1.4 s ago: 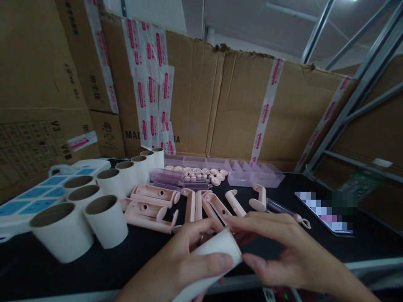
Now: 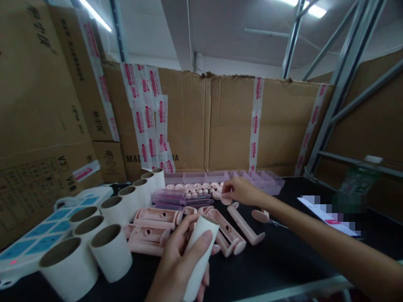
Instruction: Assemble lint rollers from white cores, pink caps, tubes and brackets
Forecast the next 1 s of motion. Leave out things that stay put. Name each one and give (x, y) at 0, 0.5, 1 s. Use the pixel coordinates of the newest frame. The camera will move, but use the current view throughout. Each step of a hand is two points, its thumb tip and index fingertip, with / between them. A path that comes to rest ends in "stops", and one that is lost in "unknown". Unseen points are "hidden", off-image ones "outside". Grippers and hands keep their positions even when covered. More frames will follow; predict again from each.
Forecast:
white lint roll core: (199, 258) (171, 237) (175, 237)
round pink end cap: (227, 199) (221, 208) (221, 208)
left hand: (212, 227)/(203, 217) (153, 227)/(164, 215) (151, 232)/(174, 218)
right hand: (220, 193)/(224, 193) (211, 238)/(202, 222) (201, 259)/(197, 238)

